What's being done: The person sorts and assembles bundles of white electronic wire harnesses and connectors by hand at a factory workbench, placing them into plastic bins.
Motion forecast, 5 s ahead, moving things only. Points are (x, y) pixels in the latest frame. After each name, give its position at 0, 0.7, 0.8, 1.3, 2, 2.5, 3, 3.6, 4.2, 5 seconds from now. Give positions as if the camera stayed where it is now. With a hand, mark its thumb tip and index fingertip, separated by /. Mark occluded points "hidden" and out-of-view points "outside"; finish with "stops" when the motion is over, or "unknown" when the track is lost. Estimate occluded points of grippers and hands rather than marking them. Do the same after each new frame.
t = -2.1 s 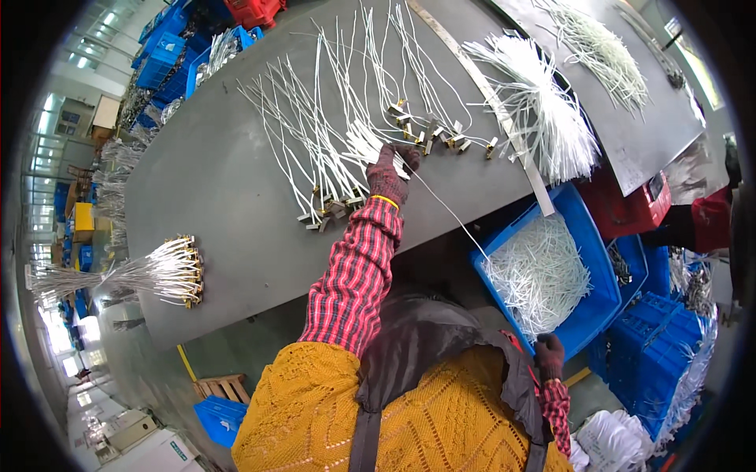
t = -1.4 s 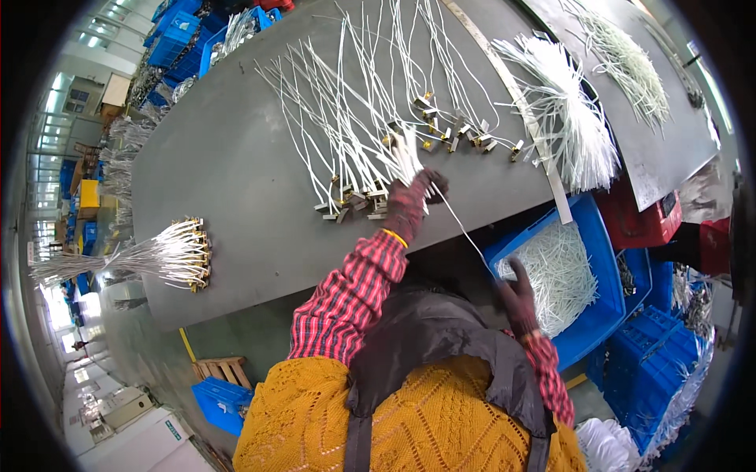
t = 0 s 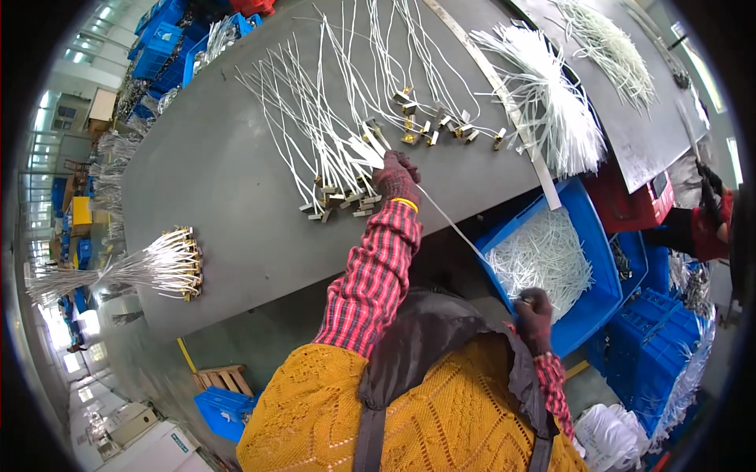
bunch of short white sleeves: (370, 149) (366, 146) (378, 153) (323, 162) (374, 141) (391, 142) (376, 150) (294, 165) (328, 143) (339, 141)
white wire with metal connector: (446, 218) (470, 231) (457, 223) (351, 137) hidden hidden hidden hidden hidden hidden
white wire with metal connector: hidden hidden hidden hidden (398, 135) (486, 238) (457, 223) (352, 142) hidden hidden
white wire with metal connector: hidden hidden hidden hidden hidden hidden hidden (341, 76) (362, 115) (464, 229)
left hand: (389, 151)/(400, 155) (386, 137)/(399, 141) (403, 151)/(419, 157) (337, 171)/(345, 179) (400, 145)/(412, 152) (416, 136)/(430, 142) (401, 148)/(413, 152) (316, 166)/(325, 175) (359, 141)/(369, 146) (366, 130)/(379, 132)
right hand: (516, 303)/(523, 295) (550, 338)/(552, 332) (532, 311)/(537, 297) (405, 165)/(416, 135) (423, 233)/(423, 208) (542, 355)/(543, 350) (526, 330)/(529, 320) (374, 148)/(376, 137) (388, 215)/(386, 206) (555, 343)/(554, 341)

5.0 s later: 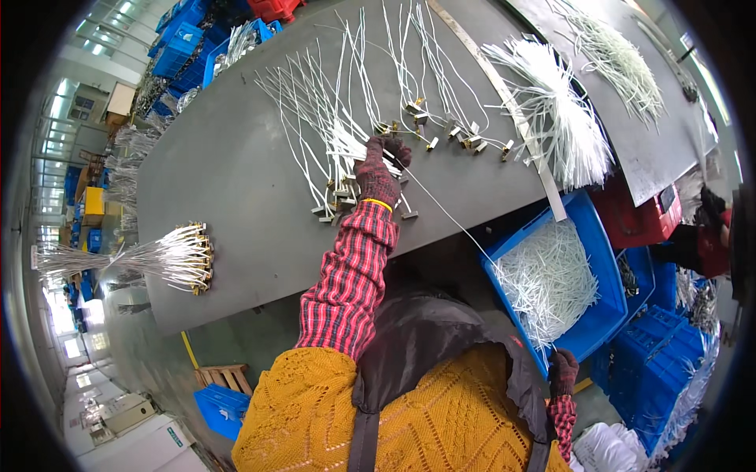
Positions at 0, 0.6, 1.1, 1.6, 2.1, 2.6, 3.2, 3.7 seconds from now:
bunch of short white sleeves: (351, 146) (367, 169) (303, 174) (392, 159) (374, 148) (414, 183) (279, 173) (343, 150)
white wire with metal connector: (469, 236) (332, 127) hidden hidden hidden hidden hidden hidden
white wire with metal connector: hidden (391, 78) (390, 89) (422, 188) (483, 239) (383, 131) (359, 142) hidden
white wire with metal connector: hidden hidden hidden hidden hidden hidden (369, 88) (387, 174)
left hand: (377, 136)/(389, 139) (389, 173)/(395, 181) (320, 170)/(331, 168) (413, 161)/(422, 166) (397, 143)/(407, 146) (431, 185)/(437, 196) (297, 167)/(306, 168) (365, 147)/(376, 153)
right hand: (556, 355)/(555, 352) (399, 181)/(410, 163) (432, 169)/(427, 162) (475, 292)/(477, 282) (548, 365)/(551, 359) (449, 205)/(456, 183) (432, 151)/(427, 138) (428, 258)/(435, 253)

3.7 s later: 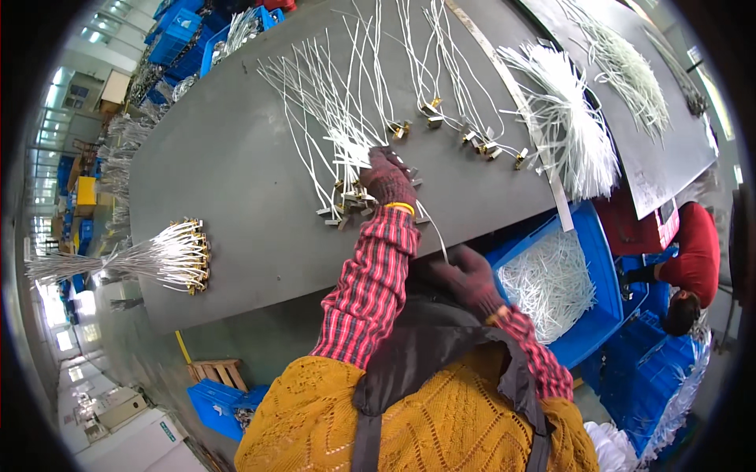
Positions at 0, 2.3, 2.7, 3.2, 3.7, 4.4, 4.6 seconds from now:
bunch of short white sleeves: (356, 151) (397, 167) (422, 154) (363, 139) (339, 140) (307, 154) (353, 145)
white wire with metal connector: hidden (431, 143) (486, 250) (474, 247) (463, 250) (454, 251) (448, 246)
left hand: (379, 150)/(391, 157) (426, 170)/(432, 178) (437, 161)/(445, 166) (397, 134)/(407, 137) (359, 137)/(375, 135) (333, 143)/(343, 140) (365, 152)/(378, 153)
right hand: (441, 268)/(447, 262) (445, 236)/(442, 222) (529, 344)/(528, 342) (544, 365)/(546, 361) (539, 362)/(542, 357) (538, 343)/(540, 337) (522, 326)/(524, 318)

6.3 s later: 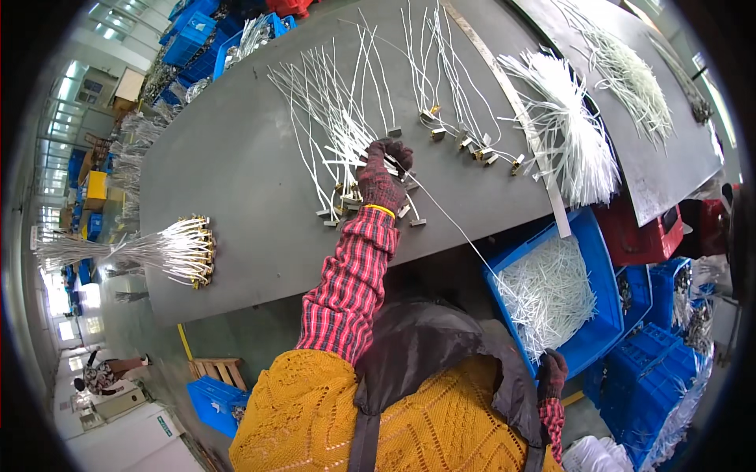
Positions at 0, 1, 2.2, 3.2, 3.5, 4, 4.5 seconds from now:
bunch of short white sleeves: (353, 144) (365, 155) (362, 153) (304, 161) (291, 163) (313, 159) (402, 185)
white wire with metal connector: (470, 243) (348, 125) hidden hidden hidden hidden hidden
white wire with metal connector: (380, 71) (380, 71) (475, 248) (458, 229) (454, 240) (463, 249) (411, 194)
left hand: (379, 139)/(389, 142) (369, 169)/(370, 181) (387, 149)/(398, 149) (328, 154)/(338, 151) (312, 155)/(324, 152) (335, 154)/(346, 150) (433, 197)/(442, 205)
right hand: (547, 356)/(547, 351) (392, 166)/(394, 152) (550, 363)/(550, 357) (543, 330)/(543, 323) (547, 331)/(548, 324) (546, 345)/(545, 337) (500, 289)/(503, 268)

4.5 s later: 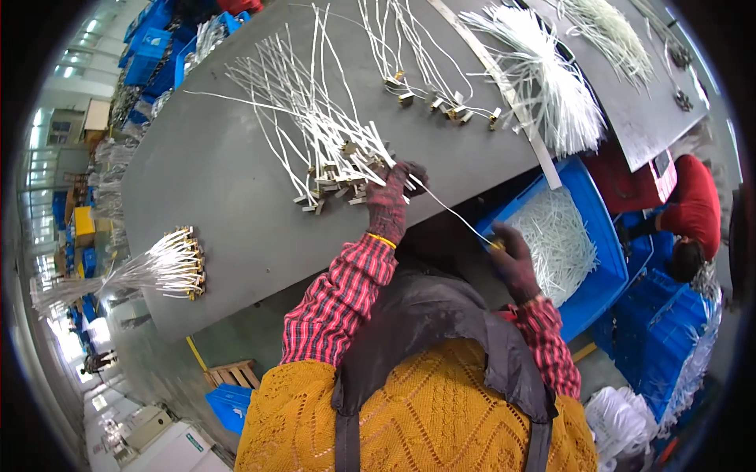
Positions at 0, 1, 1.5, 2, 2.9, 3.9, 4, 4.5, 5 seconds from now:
bunch of short white sleeves: (373, 157) (328, 191) (383, 164) (416, 143) (388, 157) (376, 128) (386, 139) (355, 127) (375, 163)
white wire with metal connector: hidden (428, 61) (419, 85) (477, 228) (359, 119) hidden hidden hidden hidden
white wire with metal connector: hidden hidden hidden hidden hidden (400, 142) (426, 180) (471, 213) (350, 118)
left hand: (408, 164)/(418, 171) (347, 189)/(355, 187) (406, 172)/(411, 173) (434, 144)/(441, 150) (405, 162)/(417, 171) (395, 130)/(409, 135) (399, 137)/(412, 142) (369, 121)/(384, 119) (406, 163)/(419, 171)
right hand: (494, 251)/(495, 228) (481, 131)/(487, 106) (452, 195)/(452, 176) (521, 313)/(523, 303) (448, 218)/(455, 187) (443, 246)/(445, 232) (482, 272)/(487, 261) (556, 333)/(559, 326) (454, 218)/(464, 186)

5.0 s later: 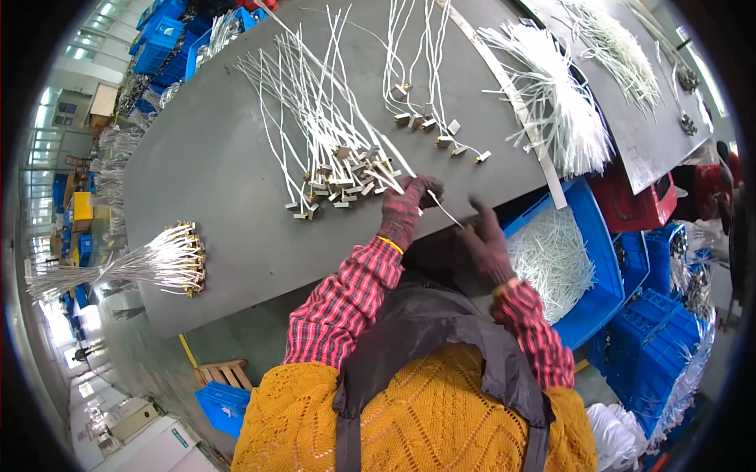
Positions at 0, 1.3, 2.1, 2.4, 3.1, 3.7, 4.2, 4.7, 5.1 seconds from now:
bunch of short white sleeves: (390, 175) (409, 136) hidden hidden hidden hidden hidden hidden hidden
white wire with metal connector: hidden (481, 218) (443, 194) (350, 95) (367, 95) hidden hidden hidden hidden
white wire with metal connector: hidden hidden hidden hidden (447, 121) (495, 238) (478, 231) (330, 112) hidden
left hand: (421, 177)/(432, 185) (435, 144)/(443, 146) (415, 156)/(422, 156) (396, 164)/(406, 170) (433, 150)/(443, 155) (407, 130)/(422, 130) (388, 133)/(404, 130) (394, 189)/(393, 176) (333, 170)/(343, 177)
right hand: (464, 233)/(475, 202) (532, 329)/(535, 322) (514, 300)/(523, 280) (413, 175)/(418, 162) (443, 230)/(435, 218) (547, 356)/(549, 351) (537, 348)/(539, 343) (397, 195)/(407, 169) (520, 273)/(524, 272)

